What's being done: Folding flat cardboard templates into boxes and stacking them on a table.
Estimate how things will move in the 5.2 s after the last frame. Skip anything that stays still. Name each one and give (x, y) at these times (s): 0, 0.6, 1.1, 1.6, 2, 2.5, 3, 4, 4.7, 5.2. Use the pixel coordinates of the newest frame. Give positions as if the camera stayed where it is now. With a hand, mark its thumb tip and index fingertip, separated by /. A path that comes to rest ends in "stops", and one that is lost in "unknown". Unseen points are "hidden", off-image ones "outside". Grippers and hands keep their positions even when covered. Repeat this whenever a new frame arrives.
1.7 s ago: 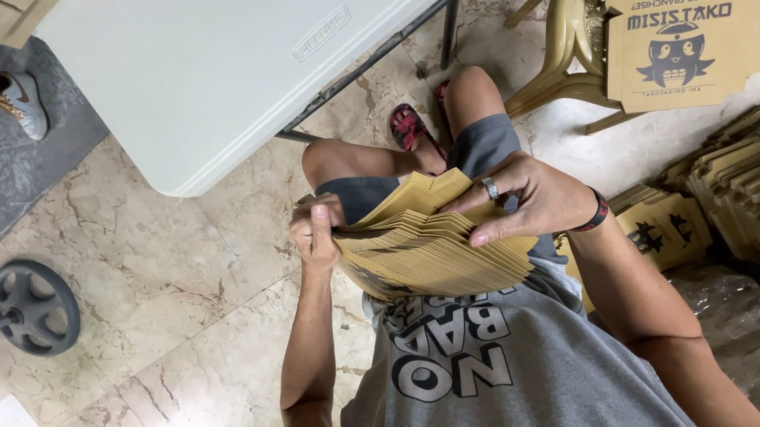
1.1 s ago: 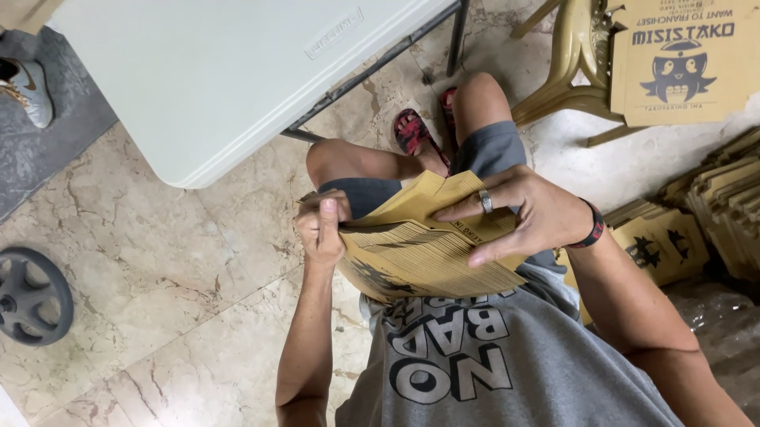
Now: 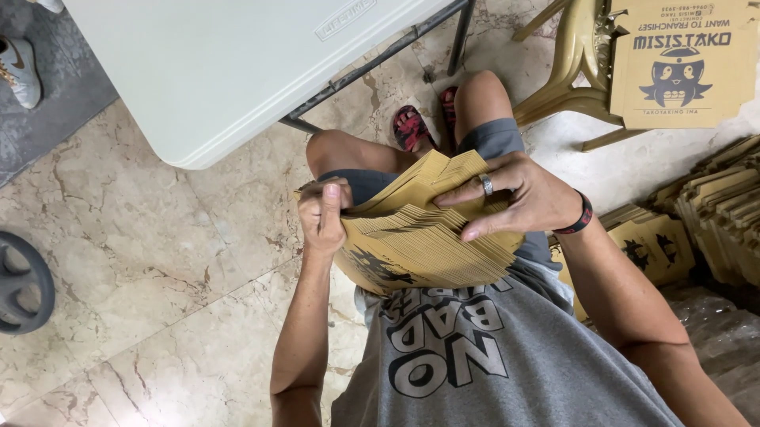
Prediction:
stack of flat cardboard box templates: (422, 231) (418, 229) (421, 228) (413, 225) (411, 223) (409, 225) (409, 225) (401, 226) stops
right hand: (458, 243)/(437, 204) (458, 244)/(435, 201) (458, 242)/(437, 197) (458, 257)/(429, 192) (454, 244)/(428, 192) (451, 250)/(424, 199) (447, 245)/(426, 194) (444, 237)/(414, 199) (439, 242)/(416, 198) (435, 247)/(411, 207)

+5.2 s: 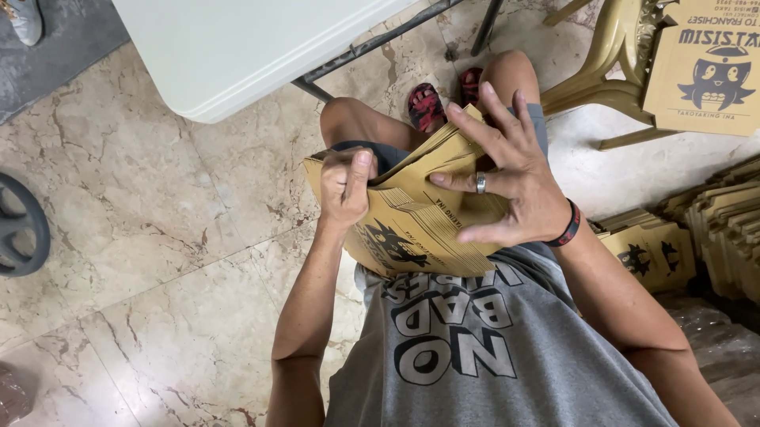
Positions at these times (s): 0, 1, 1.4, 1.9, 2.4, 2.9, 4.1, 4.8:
stack of flat cardboard box templates: (418, 204) (418, 203) (416, 203) (418, 204) (415, 206) (438, 171) (450, 173) (449, 173)
single flat cardboard box template: (707, 62) (707, 62) (707, 62) (707, 62) (707, 62) (707, 62) outside outside
left hand: (364, 155)/(361, 192) (365, 154)/(360, 190) (365, 153)/(362, 190) (365, 156)/(360, 192) (367, 156)/(362, 192) (520, 66)/(484, 108) (507, 59)/(494, 64) (504, 45)/(501, 42)
right hand: (454, 229)/(432, 185) (445, 205)/(419, 184) (434, 230)/(425, 184) (438, 223)/(423, 182) (441, 210)/(417, 190) (562, 116)/(562, 98) outside outside

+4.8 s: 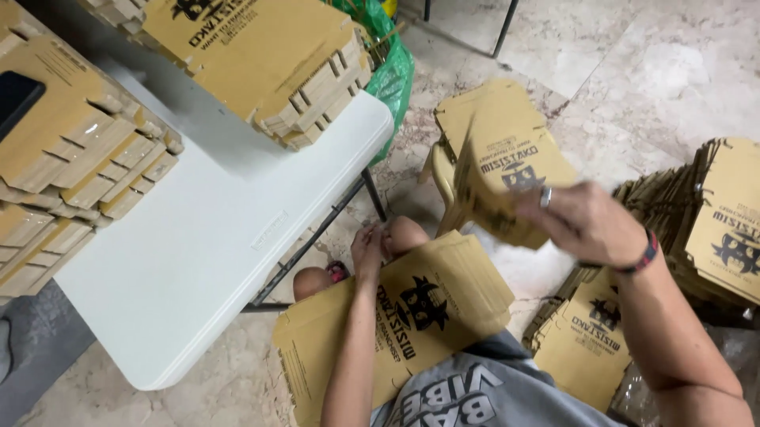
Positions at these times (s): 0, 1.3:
single flat cardboard box template: (505, 178) (370, 342)
left hand: (379, 227)/(378, 225) (312, 361)/(300, 358)
right hand: (531, 213)/(509, 209) (453, 239)/(441, 248)

